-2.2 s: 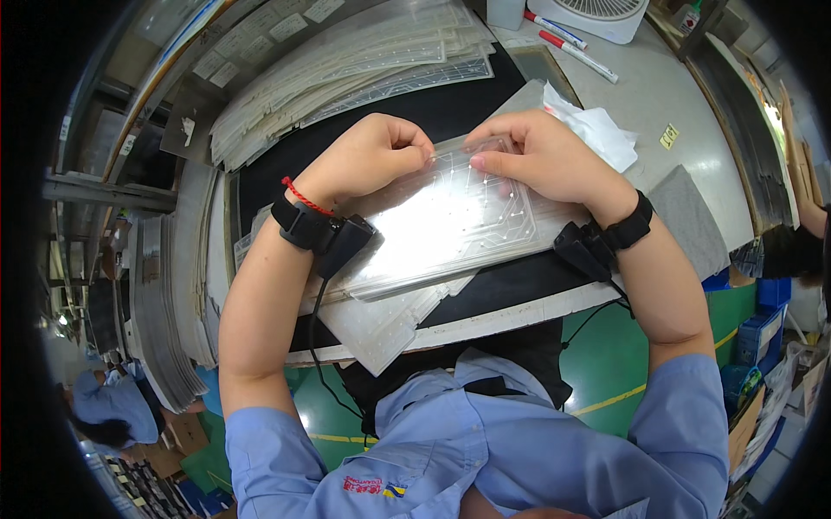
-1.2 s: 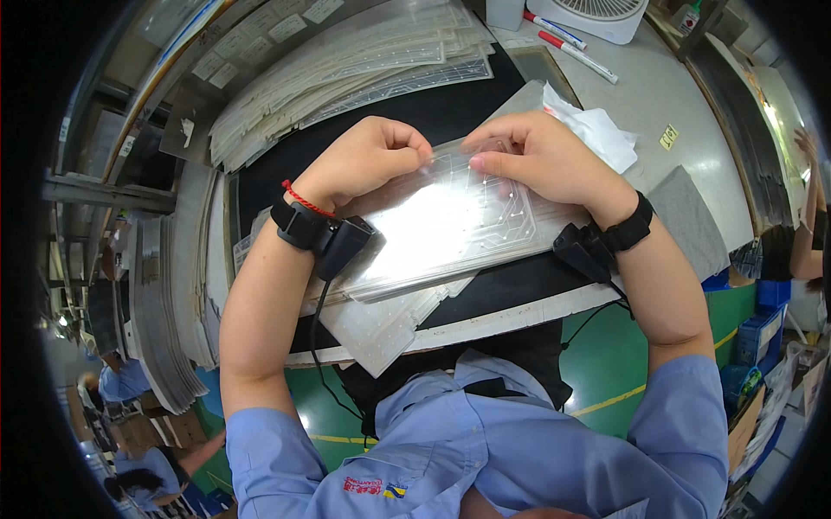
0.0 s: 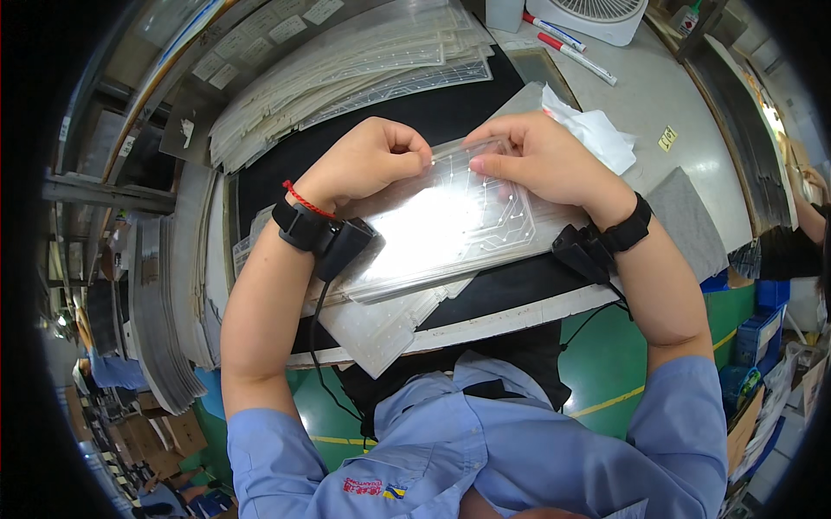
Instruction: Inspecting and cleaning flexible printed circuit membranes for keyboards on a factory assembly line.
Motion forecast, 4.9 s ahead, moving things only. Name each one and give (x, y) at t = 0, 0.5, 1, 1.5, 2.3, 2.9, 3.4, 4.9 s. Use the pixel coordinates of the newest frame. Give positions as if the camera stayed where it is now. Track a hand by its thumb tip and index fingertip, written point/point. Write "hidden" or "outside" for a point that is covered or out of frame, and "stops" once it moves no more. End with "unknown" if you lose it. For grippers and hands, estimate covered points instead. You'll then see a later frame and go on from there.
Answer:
clear keyboard circuit membrane: (409, 218) (408, 217) (405, 202) (395, 154) (380, 121) (378, 112) (376, 109) (330, 86)
left hand: (422, 164)/(423, 173) (436, 155)/(429, 176) (314, 137)/(317, 142) (249, 182)/(265, 182) (220, 171)/(233, 165) (234, 169)/(242, 166) (226, 170)/(240, 159) (208, 171)/(224, 163)
right hand: (478, 166)/(468, 150) (476, 164)/(467, 149) (495, 139)/(484, 129) (542, 85)/(532, 74) (577, 60)/(562, 59) (558, 73)/(554, 68) (555, 77)/(549, 74) (530, 133)/(527, 120)

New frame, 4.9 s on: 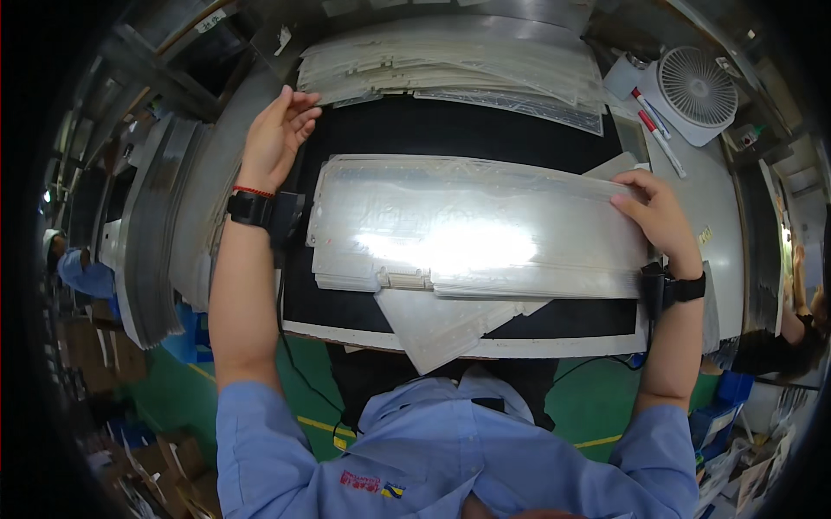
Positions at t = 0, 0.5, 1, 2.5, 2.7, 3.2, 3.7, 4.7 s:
clear keyboard circuit membrane: (483, 221) (488, 200) (489, 148) (499, 137) stops
left hand: (289, 93)/(308, 93) (352, 139)/(360, 133) (359, 130)/(366, 123) (361, 146)/(366, 128) (360, 145)/(365, 128) (361, 143)/(364, 130) (362, 144)/(365, 129) (360, 130)/(365, 127)
right hand: (619, 196)/(617, 183) (637, 168)/(632, 160) (647, 158)/(641, 150) unknown

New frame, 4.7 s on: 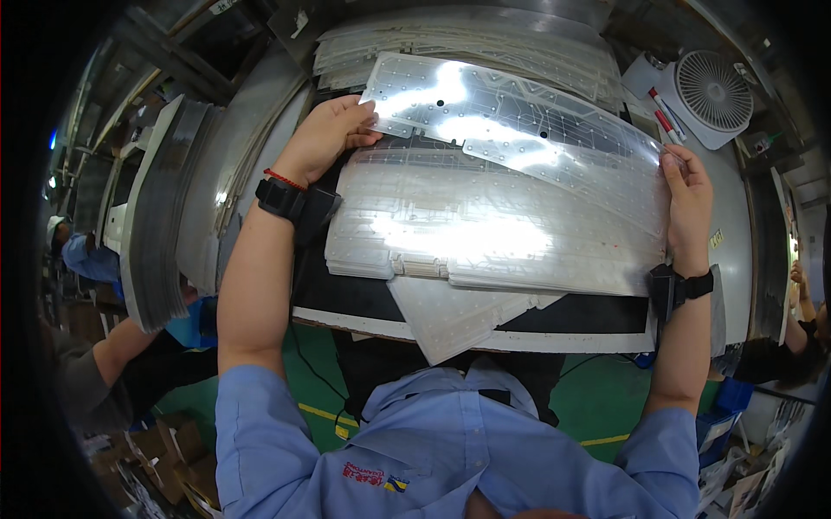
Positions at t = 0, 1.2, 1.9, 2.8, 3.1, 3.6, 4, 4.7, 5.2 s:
clear keyboard circuit membrane: (519, 127) (515, 116) (501, 85) (478, 57) (478, 57) (478, 57) hidden hidden hidden
clear keyboard circuit membrane: (496, 217) (496, 217) (496, 217) (510, 173) (509, 159) (508, 150) (510, 136) (502, 107) (504, 113)
left hand: (378, 115)/(383, 112) (390, 123)/(390, 103) (340, 80)/(352, 82) (350, 89)/(362, 91) (351, 91)/(368, 82) (344, 87)/(362, 80) (348, 94)/(362, 96) (324, 86)/(336, 87) (328, 89)/(340, 91)
right hand: (666, 157)/(664, 146) (671, 159)/(666, 148) (664, 158)/(663, 138) (657, 164)/(649, 157) (659, 163)/(651, 155) (661, 160)/(652, 152) (669, 154)/(663, 137) (656, 172)/(653, 146) (658, 173)/(655, 141)

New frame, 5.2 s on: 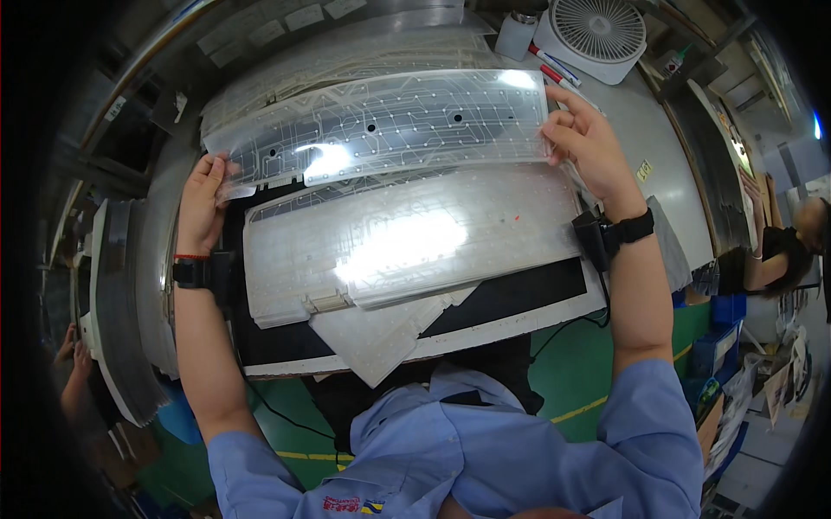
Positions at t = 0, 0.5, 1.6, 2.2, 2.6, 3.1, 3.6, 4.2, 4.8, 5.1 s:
clear keyboard circuit membrane: (377, 126) (373, 117) (370, 109) (371, 107) (370, 110) stops

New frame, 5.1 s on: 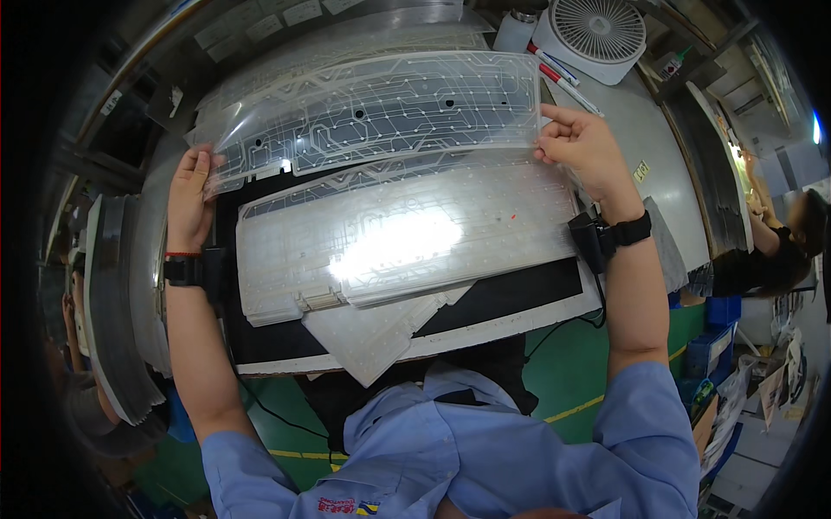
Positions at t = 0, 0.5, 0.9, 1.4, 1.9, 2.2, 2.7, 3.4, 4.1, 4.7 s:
clear keyboard circuit membrane: (364, 112) (359, 123) (361, 135) (358, 136) (359, 138) (360, 139) stops
white wiping cloth: hidden (562, 146) (567, 154) (597, 146) (584, 129) (547, 39) (548, 50) (542, 145) (545, 146) (562, 150)
right hand: (543, 142)/(536, 109) (559, 122)/(555, 100) (564, 142)/(571, 136) (609, 91)/(589, 92) (586, 78)/(582, 75) (559, 26)/(543, 14) (546, 17)/(531, 5) (548, 197)/(520, 189) (550, 192)/(524, 182) (567, 199)/(542, 185)

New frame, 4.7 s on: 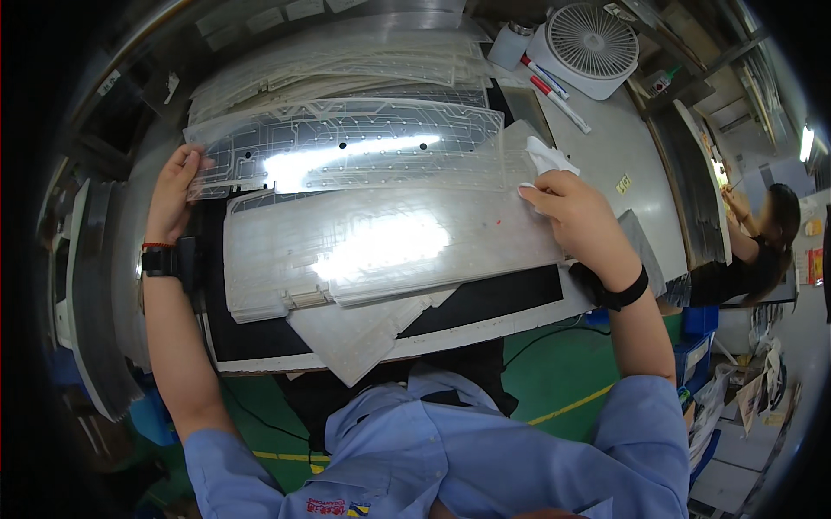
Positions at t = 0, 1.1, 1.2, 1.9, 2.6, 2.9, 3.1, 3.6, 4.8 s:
clear keyboard circuit membrane: (348, 145) (336, 77) stops
clear keyboard circuit membrane: (388, 235) (388, 235) (388, 235) (372, 226) (375, 224) (373, 223) (368, 226) (370, 181) (397, 185)
white wiping cloth: (548, 161) (545, 185) (542, 183) (545, 182) (536, 186) (530, 188) (549, 180) hidden (591, 186)
left hand: (193, 152)/(203, 150) (176, 138)/(190, 122) (190, 144)/(203, 131) (245, 222)/(255, 180) (242, 218)/(254, 181) (241, 217)/(253, 181) (241, 215)/(251, 183) (223, 161)/(226, 161) (227, 167)/(231, 158)
right hand: (550, 208)/(526, 194) (544, 237)/(516, 220) (535, 236)/(506, 221) (537, 235)/(509, 224) (530, 227)/(519, 206) (522, 246)/(497, 224) (546, 224)/(530, 206) (532, 144)/(527, 128) (588, 155)/(596, 151)

